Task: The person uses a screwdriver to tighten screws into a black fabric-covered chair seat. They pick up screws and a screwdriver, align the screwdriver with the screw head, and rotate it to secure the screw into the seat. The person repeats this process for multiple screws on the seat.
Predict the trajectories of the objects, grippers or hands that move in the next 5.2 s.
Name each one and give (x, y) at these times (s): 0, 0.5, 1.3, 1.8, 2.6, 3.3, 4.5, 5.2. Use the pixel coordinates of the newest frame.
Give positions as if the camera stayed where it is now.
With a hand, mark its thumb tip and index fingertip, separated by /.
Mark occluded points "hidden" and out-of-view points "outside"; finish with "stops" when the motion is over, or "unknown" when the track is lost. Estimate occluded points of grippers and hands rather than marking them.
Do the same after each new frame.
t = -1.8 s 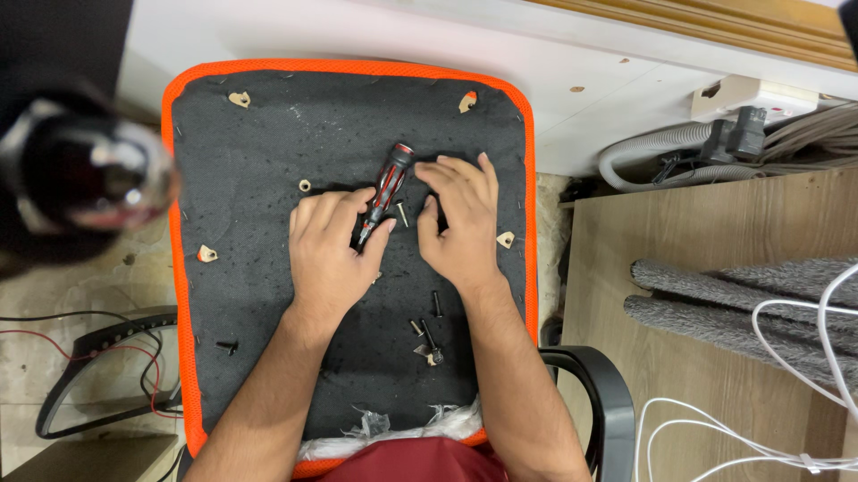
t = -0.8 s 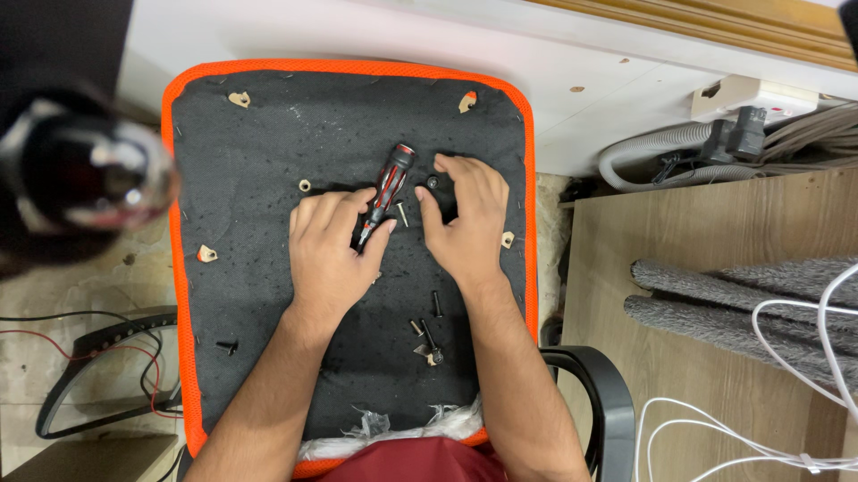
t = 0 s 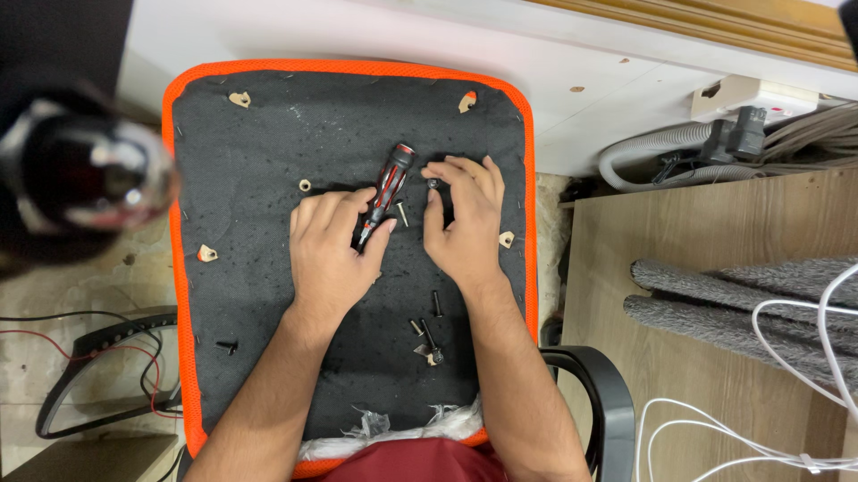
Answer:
right hand: (432, 193)/(430, 169) (420, 187)/(439, 165) (422, 196)/(417, 181) (422, 190)/(427, 166) (430, 196)/(434, 166) (431, 190)/(426, 159) (427, 191)/(444, 159) (439, 193)/(450, 155)

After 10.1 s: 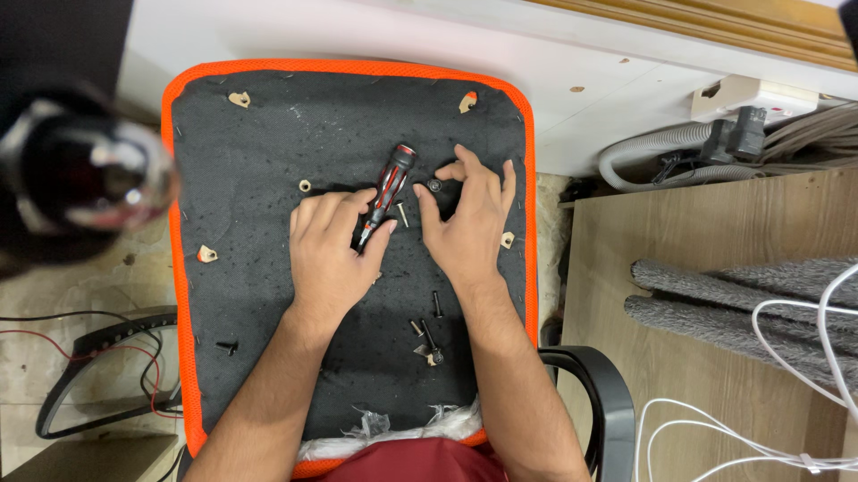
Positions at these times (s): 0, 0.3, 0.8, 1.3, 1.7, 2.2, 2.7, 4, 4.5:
red and black screwdriver: (387, 190) (387, 190) (387, 192) (387, 192) (386, 191) (378, 185) (402, 194) (480, 178) (487, 184)
black bolt: (433, 185) (436, 188) (438, 188) (421, 188) (414, 202) hidden hidden hidden (359, 206)
left hand: (392, 224)/(373, 195) (392, 224)/(373, 194) (392, 223)/(373, 193) (392, 224)/(373, 194) (391, 222)/(375, 194) (379, 214)/(367, 189) (396, 238)/(382, 201) (395, 226)/(393, 214) (366, 209)/(357, 192)
right hand: (425, 191)/(459, 150) (436, 194)/(449, 150) (431, 188)/(434, 164) (418, 193)/(419, 178) (400, 203)/(407, 188) (386, 213)/(388, 194) (393, 214)/(425, 172) (480, 178)/(531, 151) (486, 172)/(517, 158)

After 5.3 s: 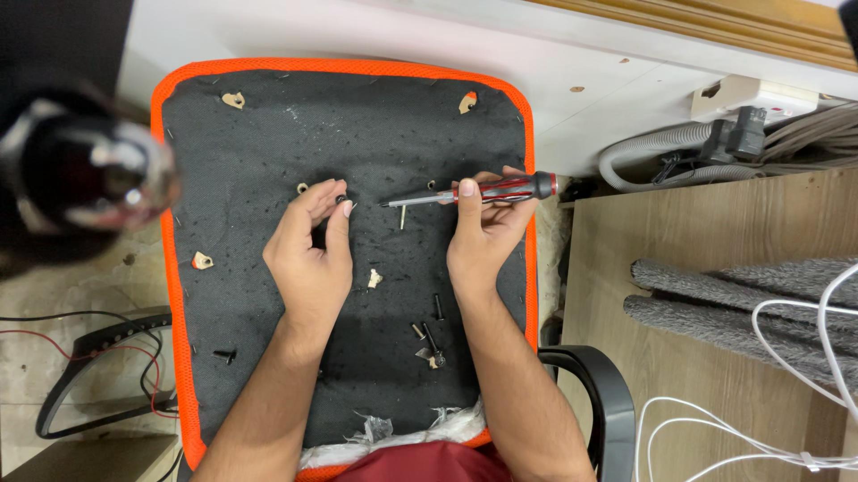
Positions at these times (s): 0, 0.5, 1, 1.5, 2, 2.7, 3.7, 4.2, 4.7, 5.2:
red and black screwdriver: (483, 191) (472, 194) (470, 193) (477, 195) (476, 196) (489, 213) (428, 225) (427, 225) (454, 227) (481, 242)
thin metal staple: (353, 208) (348, 210) (347, 211) (358, 210) (352, 216) (353, 217) (377, 221) (376, 239) (380, 243) (370, 227)
left hand: (342, 201)/(332, 183) (323, 213)/(337, 191) (359, 217)/(344, 205) (357, 216)/(348, 212) (358, 218)/(348, 209) (353, 217)/(347, 197) (370, 227)/(370, 214) (371, 221)/(369, 212) (378, 251)/(376, 239) (369, 225)/(365, 220)
right hand: (465, 185)/(501, 169) (449, 190)/(491, 171) (452, 187)/(491, 169) (458, 190)/(497, 170) (456, 192)/(496, 171) (473, 200)/(508, 175) (390, 222)/(415, 195) (391, 222)/(414, 194) (452, 211)/(438, 205) (528, 234)/(492, 216)

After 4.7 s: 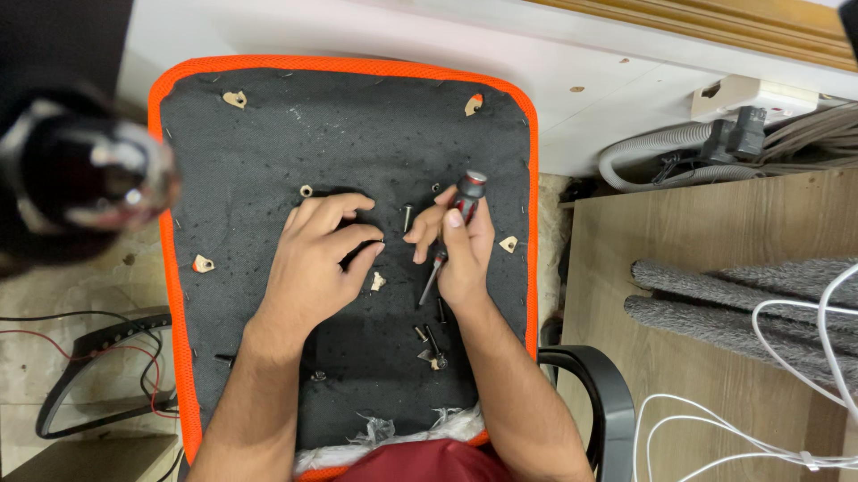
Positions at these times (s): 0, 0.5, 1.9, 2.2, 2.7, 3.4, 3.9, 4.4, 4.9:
red and black screwdriver: (456, 225) (483, 240) (446, 271) (442, 277) (496, 236) (502, 208) stops
thin metal staple: (382, 241) (371, 225) (366, 223) (366, 223) hidden hidden hidden hidden hidden
left hand: (379, 249)/(377, 237) (371, 223)/(367, 218) (372, 221)/(368, 217) (371, 222)/(367, 218) (364, 220)/(374, 206) (296, 190)/(287, 183) (298, 189)/(283, 179) (327, 194)/(323, 188) (324, 182)/(317, 175)
right hand: (454, 209)/(439, 203) (530, 232)/(493, 214) (438, 291)/(444, 245) (425, 299)/(437, 251) (503, 247)/(515, 215) (506, 210)/(525, 190) (498, 203)/(523, 185) (489, 205)/(525, 182) (487, 204)/(522, 181)

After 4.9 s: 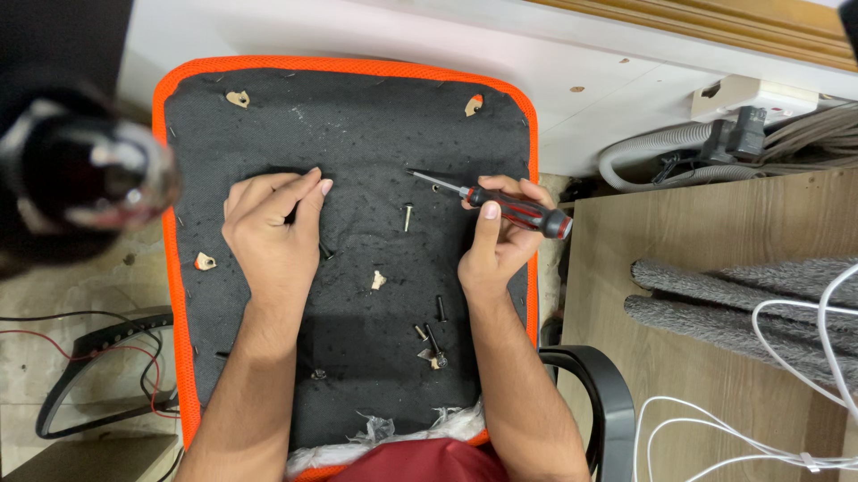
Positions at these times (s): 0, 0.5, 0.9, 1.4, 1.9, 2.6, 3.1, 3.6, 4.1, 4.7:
red and black screwdriver: (497, 204) (496, 203) (494, 205) (502, 204) (500, 205) (504, 207) (479, 191) (480, 193) (458, 192) (369, 241)
silver bolt: (408, 217) (408, 217) (408, 217) (408, 217) (408, 217) (427, 273) (431, 280) (418, 268) (418, 268) hidden
small white washer: hidden hidden hidden (331, 186) (344, 198) (352, 199) (343, 199) (344, 198) (345, 197) hidden
left hand: (325, 181)/(317, 174) (326, 182)/(319, 175) (334, 187)/(327, 176) (333, 188)/(325, 171) (347, 198)/(342, 193) (358, 197)/(353, 196) (345, 194)/(345, 191) (347, 201)/(349, 196) (359, 193)/(351, 189) (348, 197)/(344, 196)
right hand: (488, 204)/(523, 181) (487, 204)/(522, 181) (484, 204)/(524, 178) (508, 207)/(542, 177) (506, 207)/(540, 174) (514, 206)/(560, 170) (461, 205)/(519, 165) (450, 203)/(516, 163) (440, 212)/(484, 161) (356, 261)/(372, 199)

